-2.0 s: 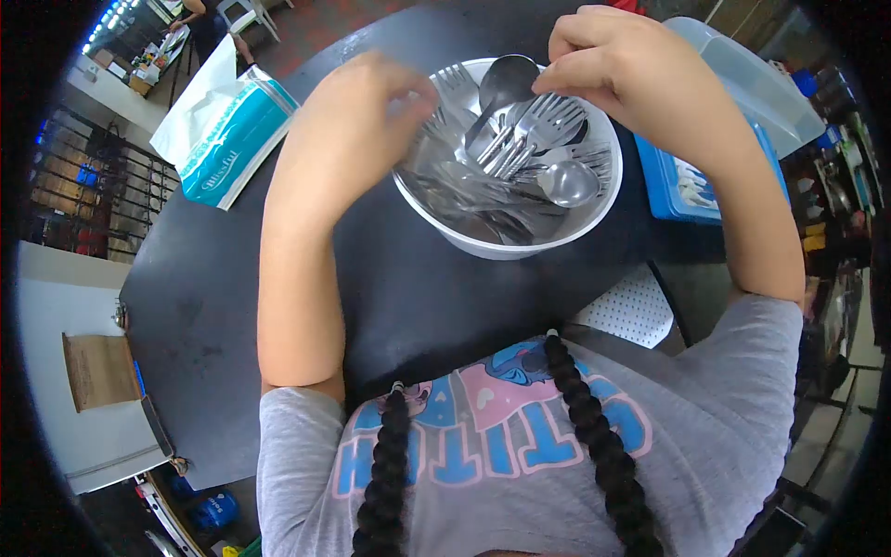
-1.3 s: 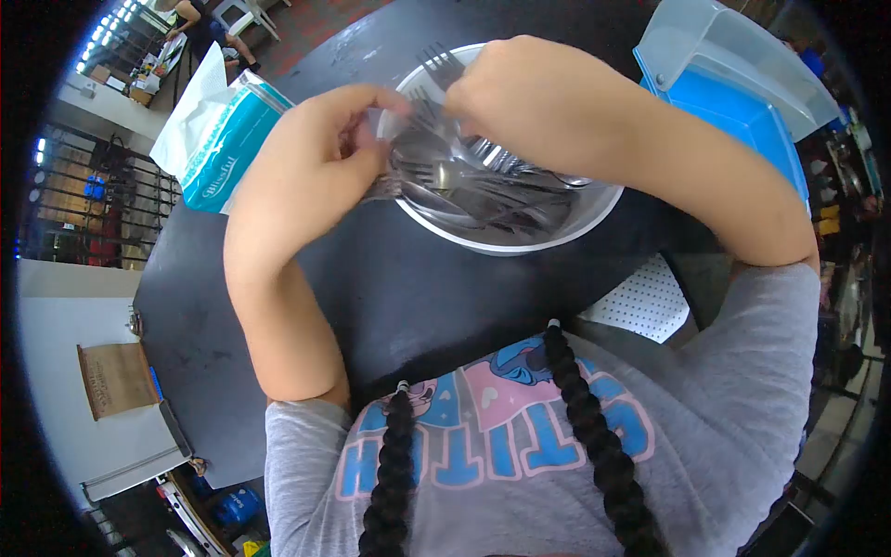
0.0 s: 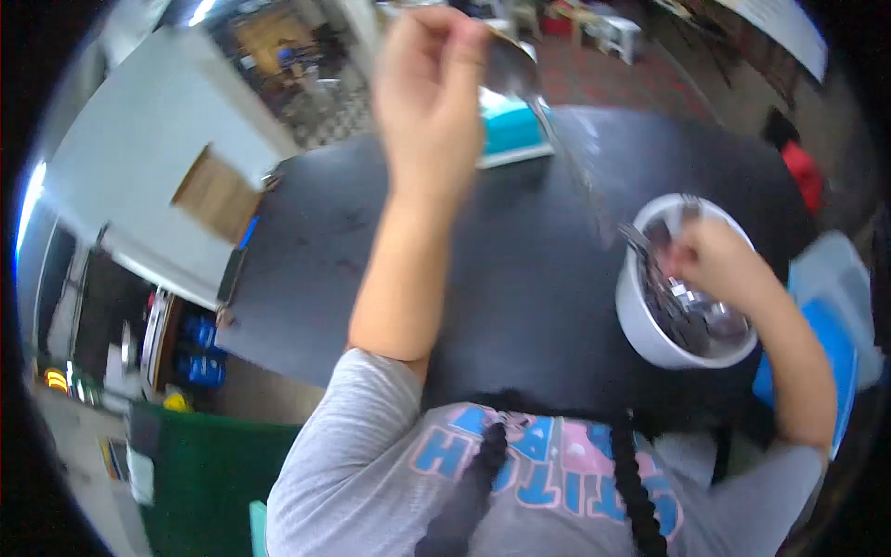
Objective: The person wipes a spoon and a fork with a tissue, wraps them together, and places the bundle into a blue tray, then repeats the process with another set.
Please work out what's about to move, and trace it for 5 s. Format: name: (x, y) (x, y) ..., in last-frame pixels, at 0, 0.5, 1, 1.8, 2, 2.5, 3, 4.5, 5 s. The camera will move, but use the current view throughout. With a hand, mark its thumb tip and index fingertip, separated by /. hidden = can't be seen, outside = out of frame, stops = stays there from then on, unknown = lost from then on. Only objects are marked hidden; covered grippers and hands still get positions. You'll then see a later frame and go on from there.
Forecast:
metal spoon: (547, 128) (410, 226) (403, 298) (421, 307) (425, 309) (434, 313) (362, 285) (356, 297) (354, 294)
metal fork: hidden (707, 254) (725, 316) (506, 297) (508, 296) (511, 291) (491, 311) (510, 309) (485, 310)
left hand: (474, 23)/(477, 33) (439, 103)/(445, 107) (495, 179)/(490, 180) (455, 332)/(476, 302) (463, 319)/(477, 282) (457, 334)/(447, 290) (444, 339)/(425, 316) (440, 336)/(422, 322) (438, 332)/(419, 316)
right hand: (674, 264)/(682, 263) (699, 232)/(710, 236) (809, 315)/(799, 256) (473, 298)/(475, 310) (472, 300)/(474, 315) (472, 308)/(474, 319) (465, 315)/(467, 316) (485, 304)/(488, 308) (455, 312)/(460, 309)

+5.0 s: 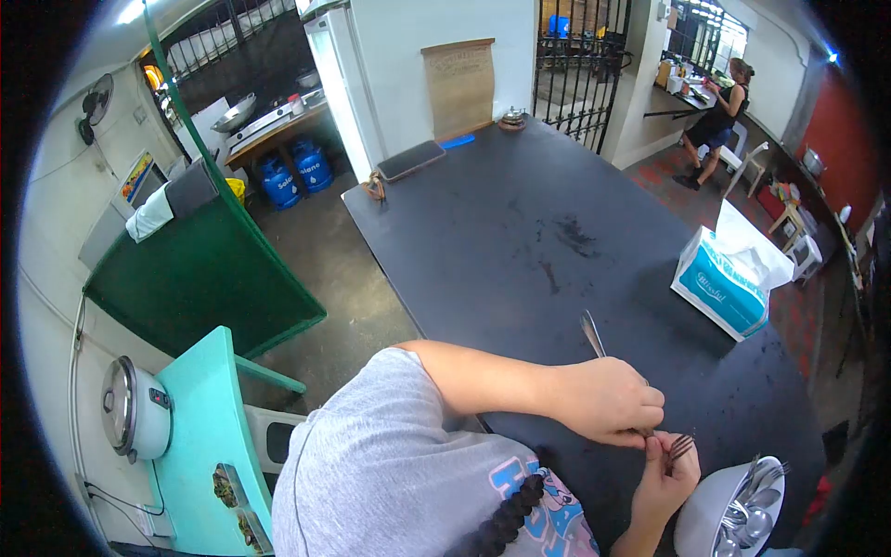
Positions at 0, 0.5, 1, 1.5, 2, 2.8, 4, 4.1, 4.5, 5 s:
metal spoon: (597, 345) (596, 345) (600, 350) (651, 379) (641, 395) (650, 403) (651, 405) (651, 405) (652, 405) (656, 367)
metal fork: (674, 453) (671, 458) (676, 463) (657, 441) (653, 446) (645, 455) (646, 456) (646, 456) (646, 456) (647, 422)
left hand: (638, 442)/(634, 417) (634, 445)/(628, 421) (642, 441)/(640, 420) (657, 335)/(653, 353) (658, 267)/(641, 283) (662, 293)/(672, 291) (662, 280)/(671, 291) (660, 272)/(658, 288) (657, 261)/(635, 282) (686, 271)/(664, 303)
right hand: (652, 434)/(655, 434) (651, 443)/(653, 439) (661, 442)/(664, 439) (629, 420)/(625, 414) (627, 422)/(628, 419) (642, 416)/(648, 417) (644, 419)/(651, 420) (644, 419)/(651, 420) (646, 420)/(653, 418) (654, 410)/(669, 393)

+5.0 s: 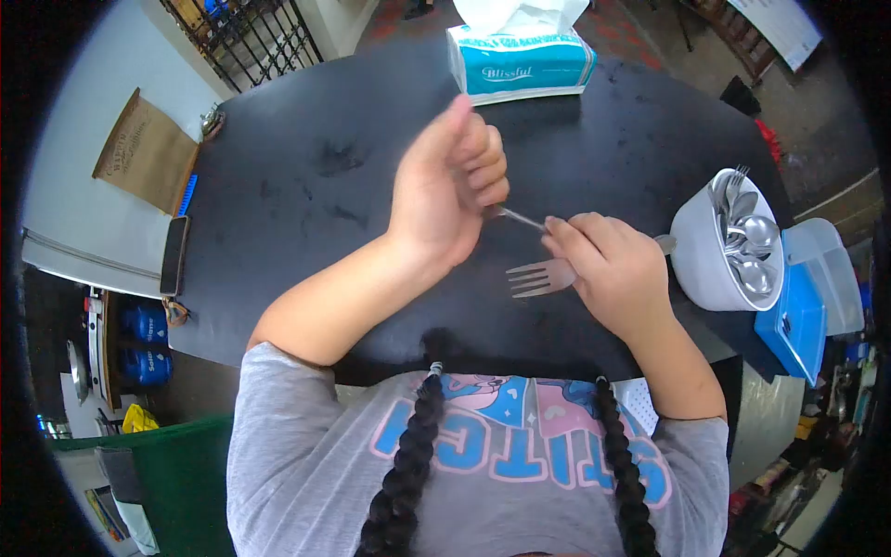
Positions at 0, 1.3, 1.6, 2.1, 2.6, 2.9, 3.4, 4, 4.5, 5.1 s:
metal spoon: (519, 219) (496, 200) (471, 163) (521, 165) (576, 171) (593, 183) (602, 184) (586, 179) (666, 189) (596, 173)
metal fork: (568, 272) (550, 192) (533, 197) (557, 192) (583, 187) (600, 190) (608, 190) (591, 183) (663, 194) (599, 182)
white tissue sheet: (519, 14) (519, 14) (519, 14) (519, 14) (519, 14) (528, 7) (556, 3) outside (484, 173) (472, 259)
left hand: (448, 92)/(458, 150) (433, 88)/(437, 141) (441, 96)/(490, 130) (465, 114)/(481, 185) outside/(595, 30) outside outside outside (478, 123)/(478, 116) (490, 232)/(467, 191)
right hand: (562, 252)/(561, 223) (539, 224)/(533, 208) (547, 208)/(542, 179) (531, 219)/(533, 210) (587, 192)/(572, 219) (612, 199)/(603, 206) (620, 203)/(614, 202) (608, 202)/(601, 203) (671, 199)/(640, 201) (600, 190)/(586, 202)

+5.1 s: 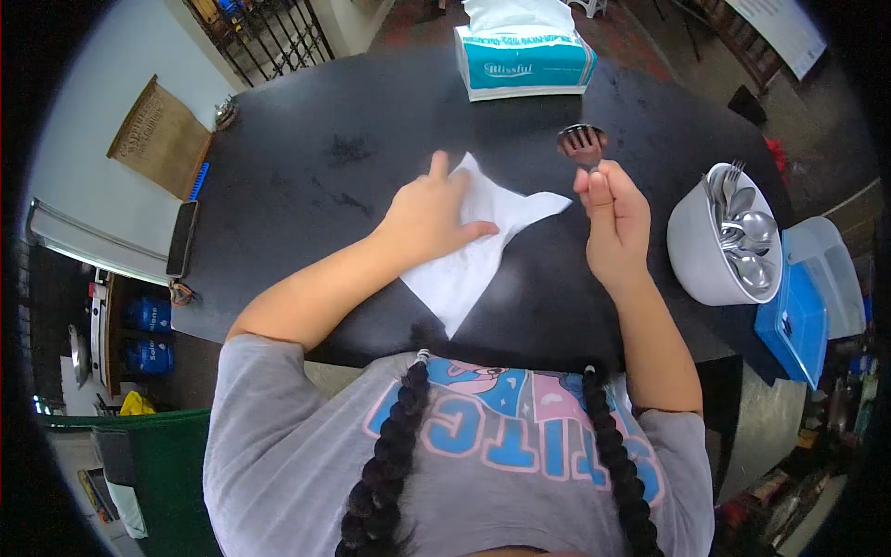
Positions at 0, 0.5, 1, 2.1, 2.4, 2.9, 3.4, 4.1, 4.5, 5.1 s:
metal spoon: (586, 156) (520, 239) (542, 228) (547, 247) (549, 256) (550, 255) (552, 251) (556, 244) hidden hidden
metal fork: (589, 164) (526, 241) (547, 228) (552, 247) (554, 255) (554, 255) hidden hidden hidden hidden
white tissue sheet: (471, 248) (509, 245) (527, 248) (524, 262) (541, 248) (547, 243) (555, 209) (554, 192) (527, 201) (506, 171)
left hand: (487, 218)/(467, 179) (514, 194)/(480, 159) (496, 208)/(522, 179) (521, 218)/(559, 185) (526, 169)/(534, 153) (517, 236)/(504, 227) (535, 189)/(530, 183) (519, 166)/(519, 154) (505, 164)/(509, 147) (475, 140)/(492, 135)
right hand: (589, 171)/(578, 184) (544, 246)/(540, 249) (568, 246)/(562, 235) (562, 251)/(571, 264) (564, 250)/(571, 261) (566, 258)/(572, 270) (568, 233)/(562, 236) (606, 203)/(608, 192) (534, 163)/(531, 140) (505, 235)/(497, 219)

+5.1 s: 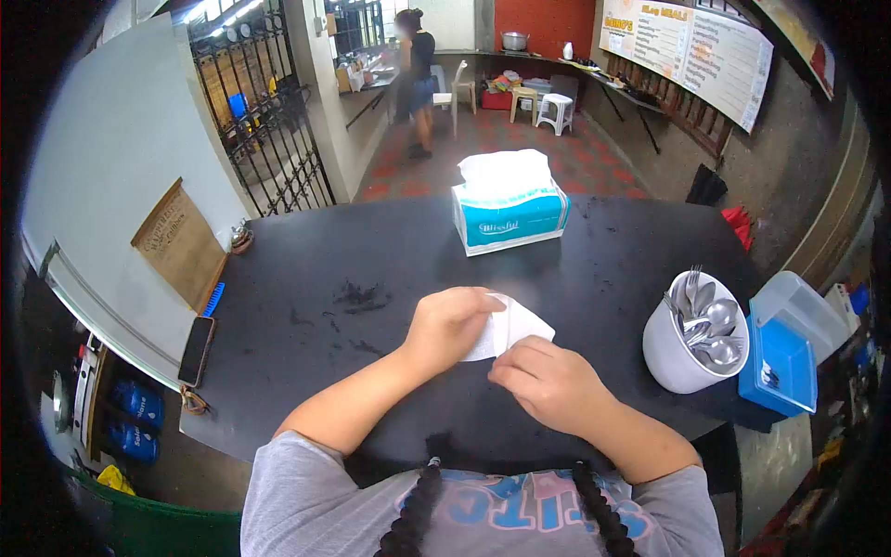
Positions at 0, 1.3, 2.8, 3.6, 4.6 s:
metal spoon: hidden (563, 411) (542, 262) (594, 347) hidden
white tissue sheet: (507, 326) (511, 389) (509, 294) (512, 313) (526, 357)
left hand: (483, 306)/(497, 301) (510, 337)/(517, 329) (476, 292)/(481, 297) (495, 336)/(491, 336) (501, 344)/(503, 341)
right hand: (512, 379)/(507, 369) (523, 363)/(534, 363) (489, 376)/(469, 349) (517, 347)/(519, 338) (519, 338)/(515, 328)

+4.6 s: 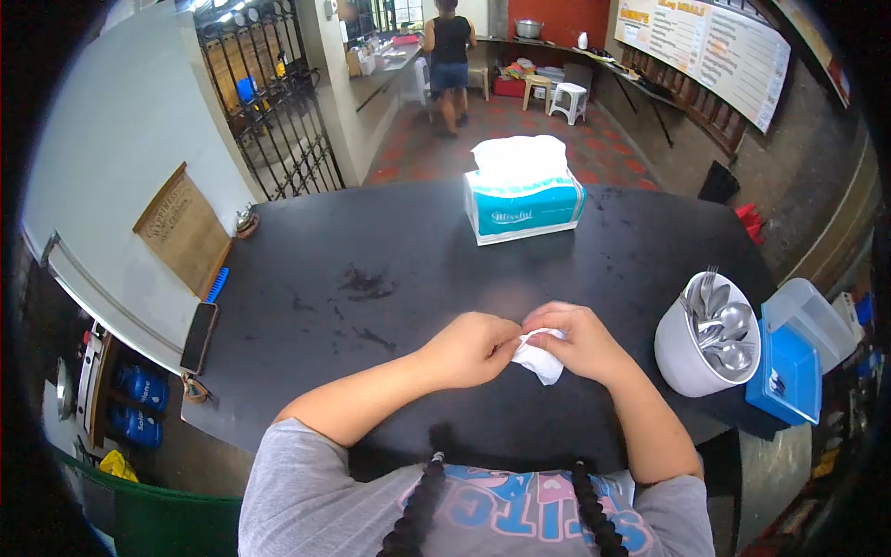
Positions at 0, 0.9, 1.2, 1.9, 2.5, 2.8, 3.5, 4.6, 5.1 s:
metal spoon: hidden hidden (563, 286) (589, 289) (558, 276) (609, 312) hidden hidden hidden
white tissue sheet: (537, 355) (547, 353) (522, 280) (550, 287) (514, 276) (522, 305) (514, 333) (523, 354) (516, 335)
left hand: (512, 340)/(514, 338) (522, 337)/(524, 333) (499, 288)/(502, 291) (517, 306)/(524, 291) (485, 274)/(490, 281) (511, 306)/(514, 310) (501, 327)/(506, 320) (498, 351)/(510, 336) (493, 343)/(506, 328)
right hand: (531, 335)/(527, 324) (551, 328)/(554, 321) (596, 285)/(598, 289) (548, 292)/(528, 282) (540, 323)/(529, 302) (542, 335)/(525, 316) (526, 330)/(521, 312) (518, 346)/(522, 355) (516, 337)/(517, 337)

